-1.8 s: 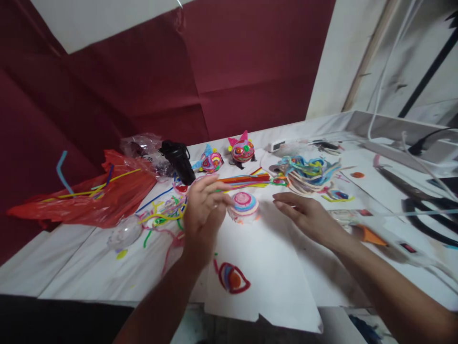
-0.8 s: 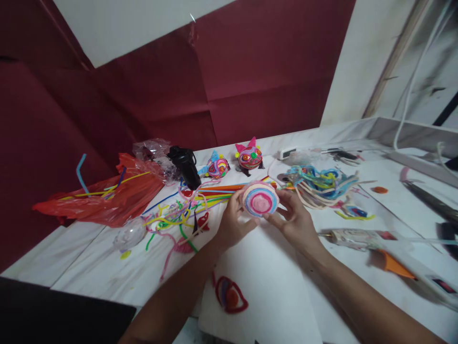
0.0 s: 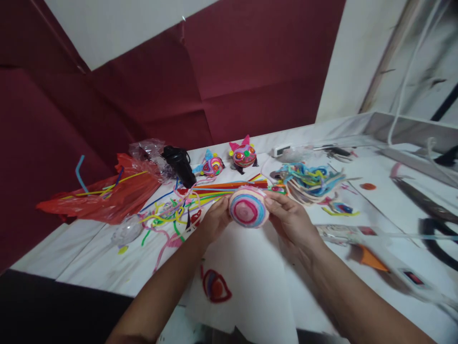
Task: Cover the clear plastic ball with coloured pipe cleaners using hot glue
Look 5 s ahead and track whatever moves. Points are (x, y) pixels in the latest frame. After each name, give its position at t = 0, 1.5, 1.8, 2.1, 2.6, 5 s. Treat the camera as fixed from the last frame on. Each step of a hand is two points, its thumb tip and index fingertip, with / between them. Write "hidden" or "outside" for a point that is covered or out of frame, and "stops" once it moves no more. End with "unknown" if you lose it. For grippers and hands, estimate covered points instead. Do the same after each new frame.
plastic ball with pipe cleaner rings: (248, 207) (293, 211) (280, 215) (281, 216) (289, 206) (272, 235)
white paper sheet: (245, 272) (245, 272) (245, 272) (245, 272) (247, 274) (270, 270)
left hand: (229, 199)/(238, 196) (277, 197)/(283, 196) (264, 201)/(268, 202) (260, 198)/(266, 201) (252, 233)/(256, 206) unknown
right hand: (262, 197)/(259, 195) (337, 215)/(333, 203) (292, 198)/(288, 205) (290, 200)/(285, 204) (305, 191)/(294, 188) unknown

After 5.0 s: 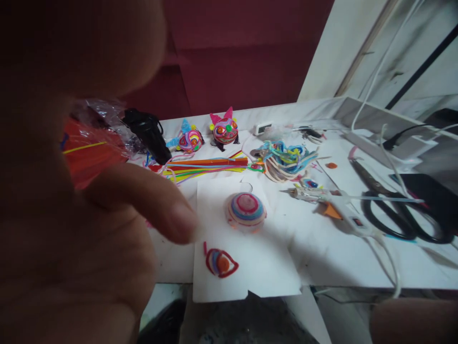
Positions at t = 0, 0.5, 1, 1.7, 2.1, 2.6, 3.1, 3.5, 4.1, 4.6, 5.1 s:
plastic ball with pipe cleaner rings: (246, 211) (246, 211) (246, 211) (244, 207) (242, 205) (238, 206) (240, 205) (241, 202) (239, 202) (246, 205) (246, 207)

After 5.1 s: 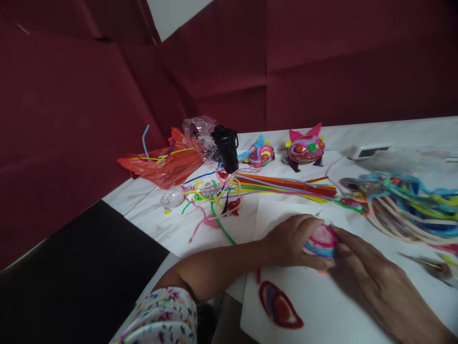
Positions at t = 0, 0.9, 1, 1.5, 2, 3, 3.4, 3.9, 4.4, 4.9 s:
plastic ball with pipe cleaner rings: (320, 245) (308, 242) (311, 242) (305, 235) (310, 236) stops
pale peach pipe cleaner: hidden hidden hidden hidden hidden outside (419, 127) (349, 213) (387, 191) (347, 217)
left hand: (335, 271)/(330, 222) (267, 205)/(272, 197) (225, 201)/(229, 200) (365, 199)/(372, 204) (427, 204)/(411, 205) (432, 83)/(418, 96) (374, 135)/(352, 148) (353, 180)/(336, 187) (372, 193)/(362, 201) (293, 203)/(289, 211)

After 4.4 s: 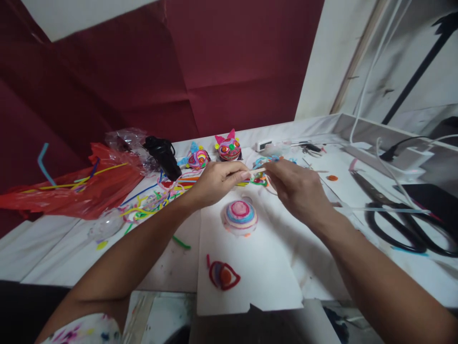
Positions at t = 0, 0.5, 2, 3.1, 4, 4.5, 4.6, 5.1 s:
pale peach pipe cleaner: (255, 171) (248, 193) (241, 196) hidden (245, 193) (236, 191) stops
left hand: (247, 174)/(248, 180) (218, 194)/(218, 201) (190, 203)/(197, 202) (245, 238)/(246, 206) (255, 238)/(239, 190) (247, 229)/(241, 195) (248, 230)/(243, 196) (251, 232)/(245, 198)
right hand: (270, 173)/(259, 175) (281, 196)/(274, 195) (294, 195)/(288, 196) unknown

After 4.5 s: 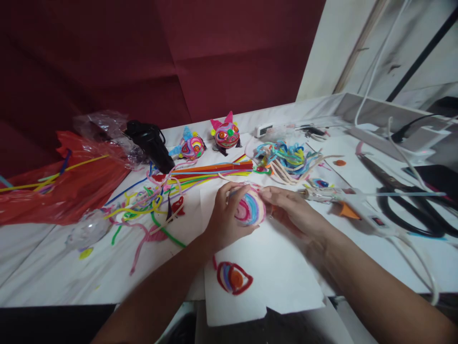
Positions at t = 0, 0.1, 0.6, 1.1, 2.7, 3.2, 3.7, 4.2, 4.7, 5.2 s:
white hot glue gun: (351, 203) (351, 203) (351, 203) (351, 203) (365, 192) (359, 214) (343, 223) (328, 232) stops
right hand: (260, 194)/(259, 200) (259, 195)/(260, 201) (263, 201)/(266, 203) (276, 191)/(273, 194) (363, 216)/(379, 201) (330, 234)/(385, 271) unknown

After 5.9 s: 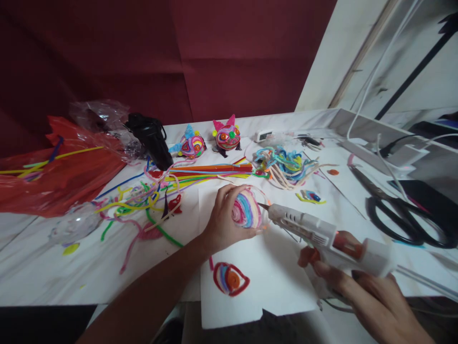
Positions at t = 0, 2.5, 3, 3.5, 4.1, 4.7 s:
plastic ball with pipe cleaner rings: (249, 208) (246, 204) (243, 202) (239, 199) (238, 198) (241, 202)
white hot glue gun: (329, 242) (335, 262) (352, 220) (336, 208) stops
pale peach pipe cleaner: (244, 184) (251, 184) (255, 186) (257, 187) (254, 187) (256, 191)
left hand: (263, 230)/(247, 188) (260, 224)/(236, 186) (258, 222)/(234, 185) (253, 217)/(232, 183) (252, 215)/(231, 182) (250, 219)/(236, 183)
right hand: (317, 263)/(306, 262) (320, 283)/(308, 268) (342, 222)/(348, 232) (338, 202)/(354, 216) (270, 220)/(269, 222) (271, 200)/(267, 200)

